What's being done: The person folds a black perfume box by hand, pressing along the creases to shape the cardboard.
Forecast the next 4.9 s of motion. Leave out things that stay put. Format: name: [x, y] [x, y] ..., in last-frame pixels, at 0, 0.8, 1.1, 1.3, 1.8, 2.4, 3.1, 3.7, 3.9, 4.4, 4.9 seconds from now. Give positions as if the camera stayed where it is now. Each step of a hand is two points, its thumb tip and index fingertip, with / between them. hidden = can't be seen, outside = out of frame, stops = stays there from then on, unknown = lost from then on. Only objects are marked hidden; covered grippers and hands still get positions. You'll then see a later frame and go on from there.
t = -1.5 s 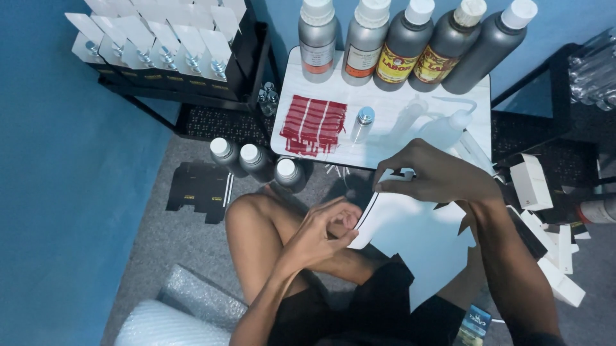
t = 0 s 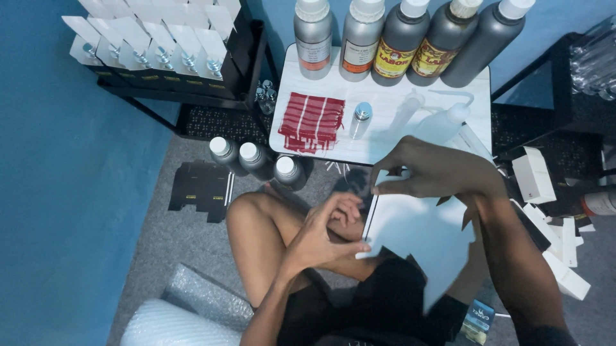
black and white perfume box blank: [424, 231] [425, 170] [439, 190] [433, 195] [460, 198] [455, 194] [440, 201] [443, 198] [439, 200] [433, 206] [440, 196]
left hand: [367, 248]/[358, 202] [368, 175]/[359, 163] [381, 185]/[362, 159] [377, 182]/[360, 157] [366, 200]/[373, 200] [381, 202]/[387, 202] [373, 201]/[373, 204] stops
right hand: [358, 191]/[391, 198] [375, 226]/[377, 202] [387, 210]/[389, 197] [382, 207]/[386, 196] [386, 210]/[393, 200] [380, 215]/[398, 223] [384, 209]/[393, 195] [386, 208]/[391, 199] [382, 196]/[389, 202] [375, 194]/[380, 204] [377, 195]/[383, 207]

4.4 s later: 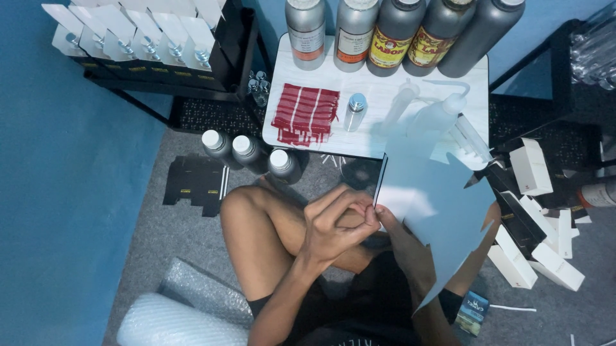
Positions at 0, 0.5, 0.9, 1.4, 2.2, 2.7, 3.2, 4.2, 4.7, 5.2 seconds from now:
black and white perfume box blank: [437, 206] [445, 195] [442, 195] [456, 200] [454, 200] [444, 197] [418, 198] [443, 202] [437, 199] [454, 205]
right hand: [376, 192]/[382, 202] [379, 194]/[384, 205] [377, 197]/[384, 208] [376, 202]/[423, 224] [378, 217]/[397, 229] [378, 196]/[399, 215] [376, 192]/[399, 213] [382, 199]/[393, 199] [381, 205]/[386, 208] [388, 202]/[394, 199]

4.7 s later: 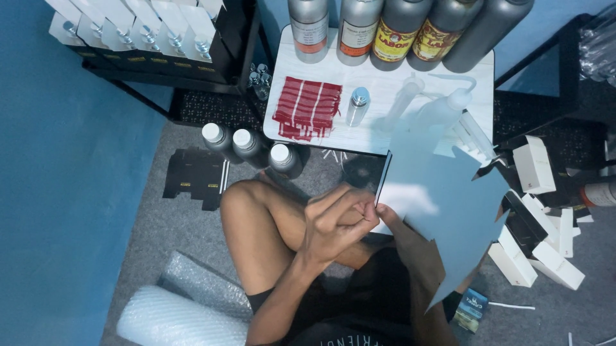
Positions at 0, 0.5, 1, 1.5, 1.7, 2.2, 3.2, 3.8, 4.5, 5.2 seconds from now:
black and white perfume box blank: [443, 197] [461, 203] [452, 205] [448, 205] [464, 208] [479, 200] [468, 208] [434, 213] [460, 211] [459, 214]
left hand: [373, 201]/[375, 203] [374, 205]/[379, 205] [377, 203]/[379, 202] [371, 202]/[375, 206] [373, 202]/[379, 206] [383, 205]/[386, 206] [381, 204]/[387, 205] [378, 204]/[377, 209] [380, 211]/[382, 211] [381, 211]/[384, 210]
right hand: [385, 202]/[389, 204] [392, 199]/[398, 196] [389, 204]/[399, 201] [388, 206]/[396, 207] [384, 204]/[386, 204] [388, 218]/[389, 201] [391, 198]/[387, 205] [384, 196]/[381, 200] [394, 202]/[397, 201] [398, 201]/[398, 204]

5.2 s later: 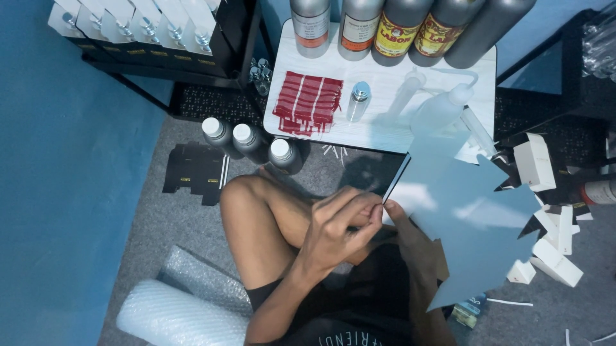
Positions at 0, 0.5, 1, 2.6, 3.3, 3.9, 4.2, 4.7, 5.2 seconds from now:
black and white perfume box blank: [460, 209] [431, 210] [455, 216] [475, 215] [456, 215] [467, 213] [462, 213] [469, 183] [481, 197]
left hand: [382, 204]/[385, 204] [377, 201]/[378, 203] [378, 209]/[374, 213] [376, 207]/[379, 210] [373, 203]/[373, 209] [377, 206]/[376, 204] [375, 205]/[373, 206] [384, 214]/[386, 206] [377, 211]/[385, 209]
right hand: [398, 196]/[399, 199] [391, 193]/[392, 196] [390, 201]/[392, 204] [386, 208]/[393, 205] [392, 207]/[397, 200] [393, 213]/[401, 212] [390, 208]/[393, 209] [389, 208]/[384, 209] [381, 208]/[373, 207]

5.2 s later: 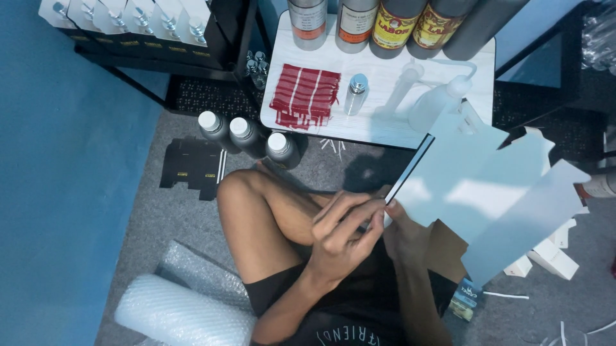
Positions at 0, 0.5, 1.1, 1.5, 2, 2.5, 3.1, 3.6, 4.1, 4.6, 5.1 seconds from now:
black and white perfume box blank: [484, 192] [478, 204] [484, 209] [486, 210] [478, 215] [444, 221] [480, 222] [468, 222] [466, 215] [481, 210] [477, 210]
left hand: [379, 206]/[386, 205] [385, 201]/[388, 201] [390, 199]/[392, 201] [385, 202]/[390, 201] [389, 204]/[394, 205] [380, 207]/[381, 203] [381, 206]/[382, 211] [380, 204]/[379, 211] [378, 206]/[373, 214] [383, 206]/[385, 206] [382, 204]/[388, 206]
right hand: [382, 204]/[374, 202] [396, 203]/[389, 198] [403, 203]/[407, 194] [404, 203]/[410, 193] [392, 211]/[399, 206] [394, 198]/[397, 196] [392, 205]/[406, 199] [416, 212]/[408, 212] [386, 206]/[397, 199] [389, 201]/[393, 196] [396, 205]/[397, 198]

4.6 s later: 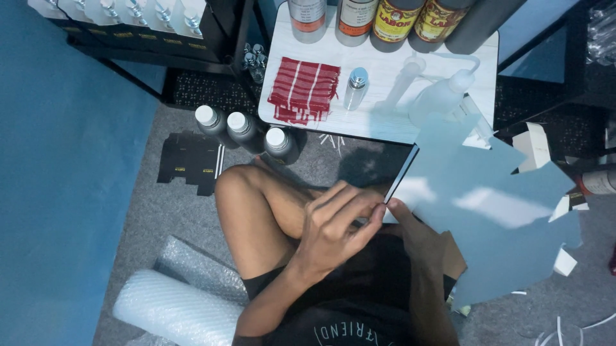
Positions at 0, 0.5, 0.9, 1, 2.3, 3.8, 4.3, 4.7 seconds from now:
black and white perfume box blank: [483, 207] [479, 206] [469, 209] [461, 209] [474, 189] [392, 206] [373, 191] [370, 186]
left hand: [384, 202]/[386, 202] [383, 200]/[389, 202] [386, 198]/[384, 204] [384, 197]/[382, 202] [395, 225]/[384, 211] [372, 217]/[380, 206] [370, 205]/[370, 210] [369, 205]/[370, 208]
right hand: [389, 197]/[393, 191] [396, 200]/[397, 193] [398, 197]/[404, 189] [395, 193]/[403, 185] [415, 216]/[400, 194] [381, 215]/[388, 229] [380, 221]/[385, 233] [375, 221]/[385, 243]

